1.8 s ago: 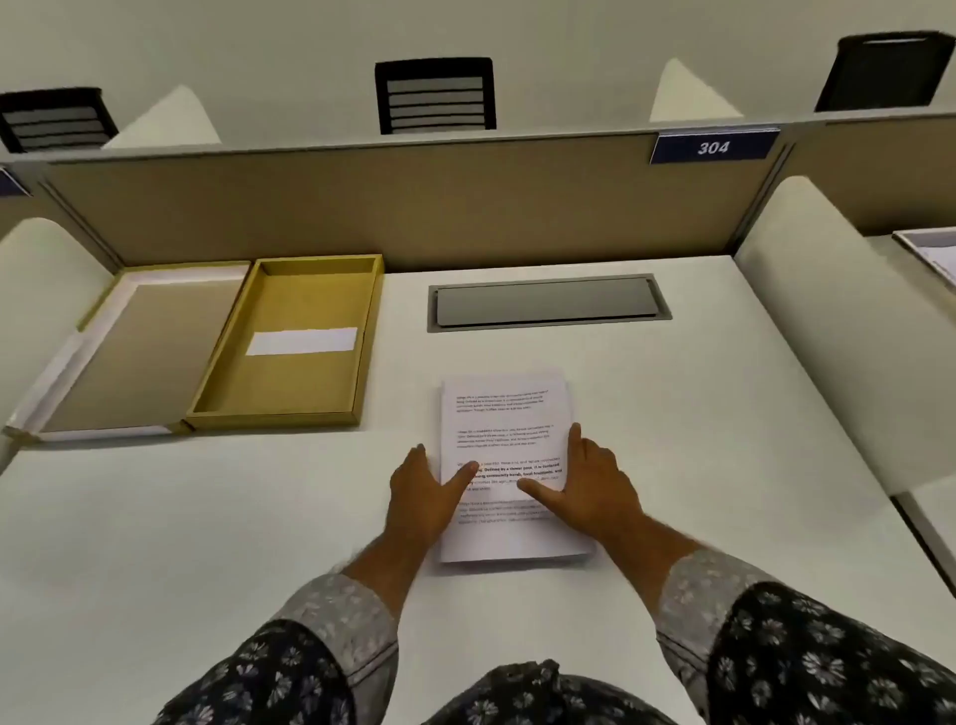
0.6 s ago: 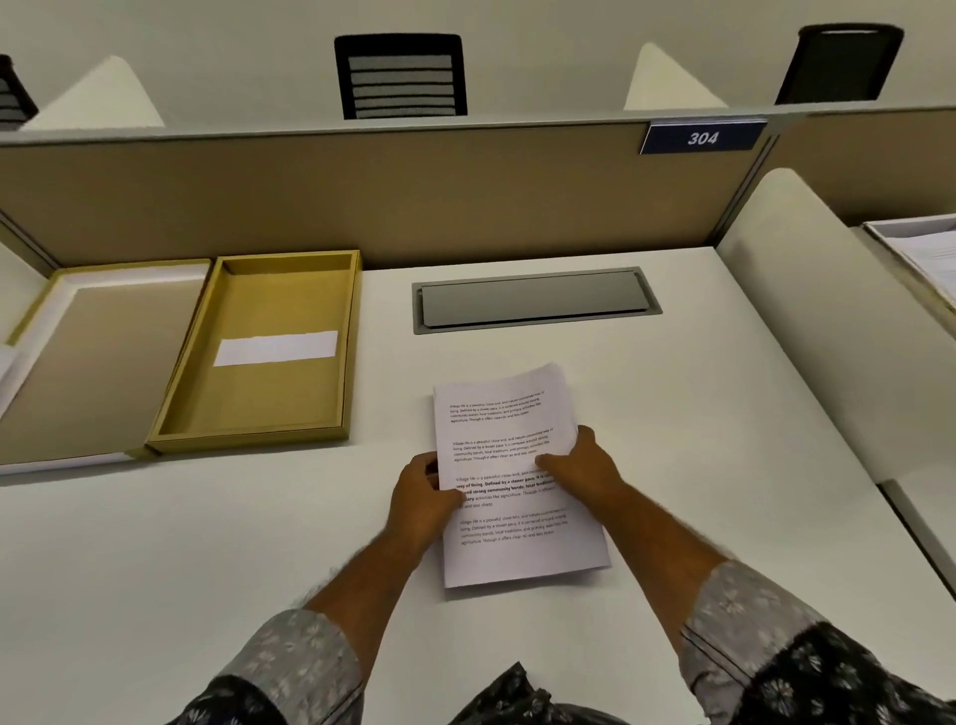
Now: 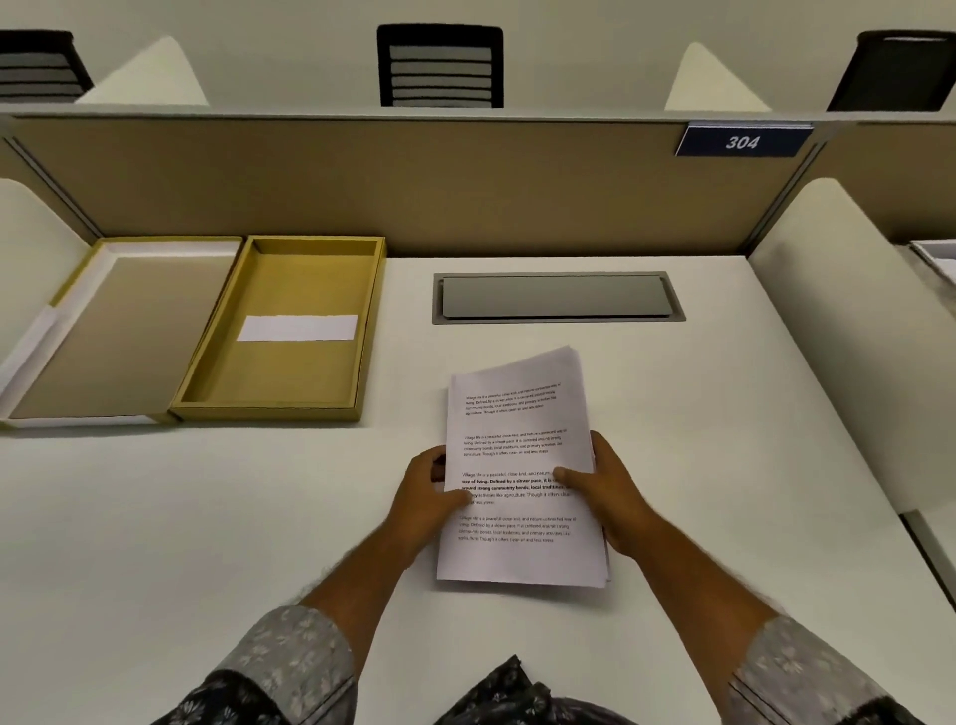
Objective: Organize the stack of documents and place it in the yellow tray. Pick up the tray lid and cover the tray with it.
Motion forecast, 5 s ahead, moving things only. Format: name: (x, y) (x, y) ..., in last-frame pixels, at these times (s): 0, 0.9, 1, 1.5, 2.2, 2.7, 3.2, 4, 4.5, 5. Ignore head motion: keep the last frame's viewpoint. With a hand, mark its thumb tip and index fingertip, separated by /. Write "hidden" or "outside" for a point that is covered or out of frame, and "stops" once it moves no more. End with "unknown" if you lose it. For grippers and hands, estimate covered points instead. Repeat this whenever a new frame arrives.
stack of printed documents: (521, 472) (500, 441) (498, 440) (443, 405) (281, 315) (294, 331) (284, 324) stops
left hand: (468, 501)/(459, 454) (446, 486)/(443, 452) (450, 497)/(445, 463) (360, 469)/(357, 435) (226, 358)/(236, 346) (250, 367)/(242, 358) (246, 377)/(224, 340) (233, 395)/(228, 377) (213, 410)/(198, 381) (74, 431)/(50, 434)
right hand: (554, 473)/(563, 437) (548, 486)/(537, 449) (549, 503)/(535, 469) (469, 476)/(462, 453) (311, 359)/(319, 344) (323, 375)/(341, 354) (314, 366)/(335, 337) (316, 388)/(332, 367) (295, 394)/(304, 357) (186, 437)/(197, 395)

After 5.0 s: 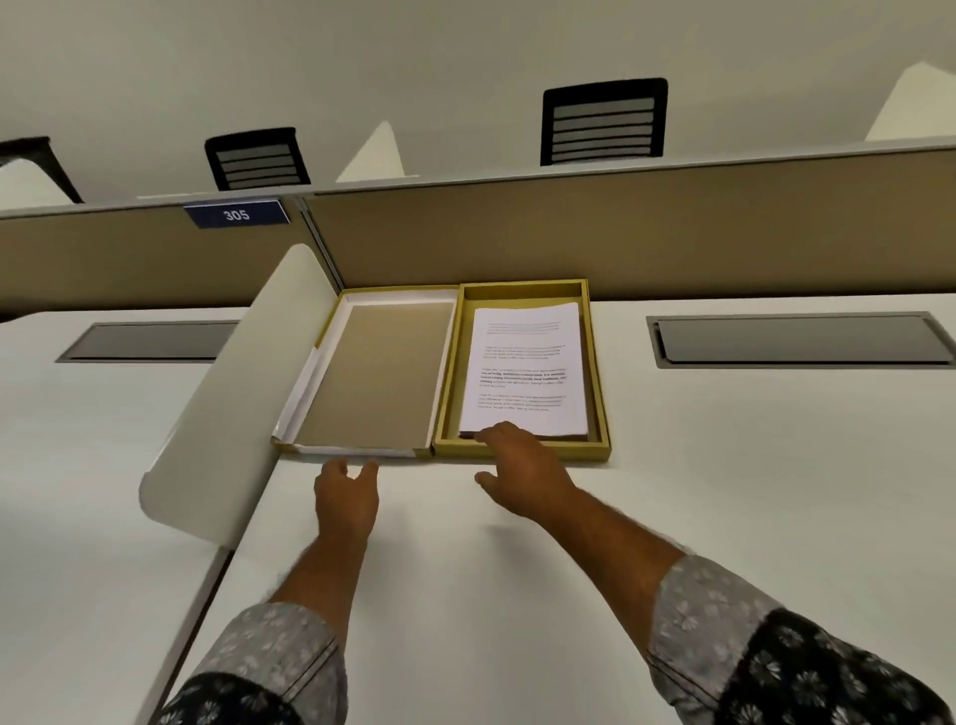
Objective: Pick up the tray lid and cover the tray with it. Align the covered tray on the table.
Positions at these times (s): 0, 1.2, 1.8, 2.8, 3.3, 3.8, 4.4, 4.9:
yellow tray lid with white panel: (375, 371) (365, 330) (455, 312) (515, 362) (520, 365) (521, 366) (524, 371) (525, 375)
left hand: (372, 461)/(345, 462) (318, 374)/(272, 353) (466, 404)/(419, 354) (446, 409)/(443, 419) (452, 409)/(446, 405) (475, 438)/(445, 413) (497, 367)/(473, 339) (500, 375)/(473, 344)
right hand: (475, 475)/(476, 434) (402, 422)/(407, 423) (458, 328)/(463, 329) (586, 406)/(610, 408) (592, 408)/(606, 428) (606, 429)/(612, 432) (570, 361)/(584, 334) (561, 369)/(585, 338)

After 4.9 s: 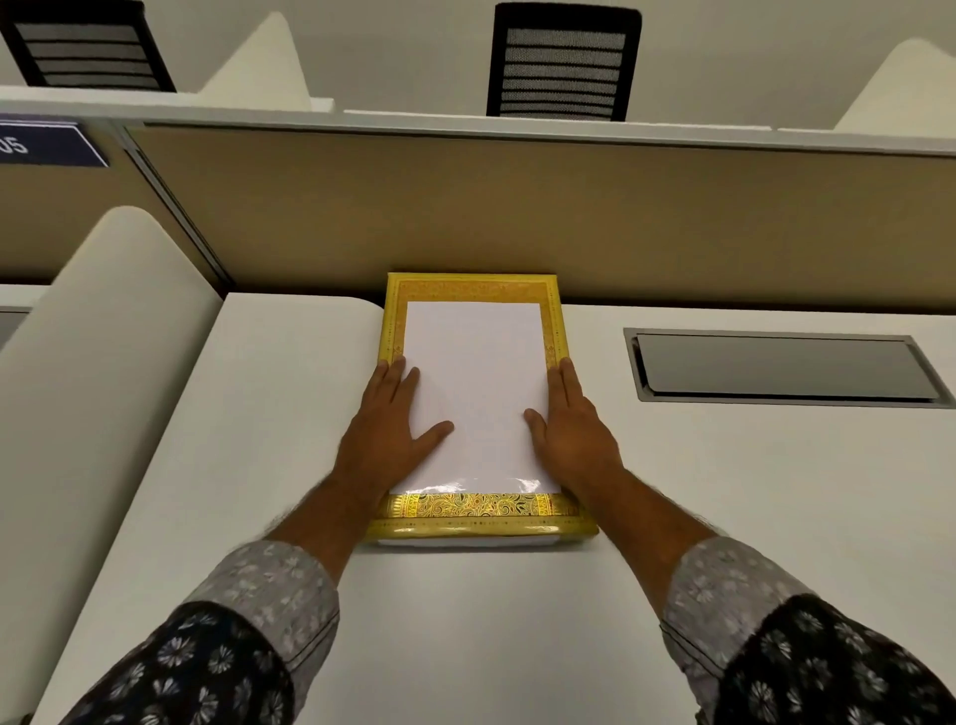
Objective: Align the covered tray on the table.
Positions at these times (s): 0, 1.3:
right hand: (528, 409)/(558, 365) (521, 447)/(568, 385)

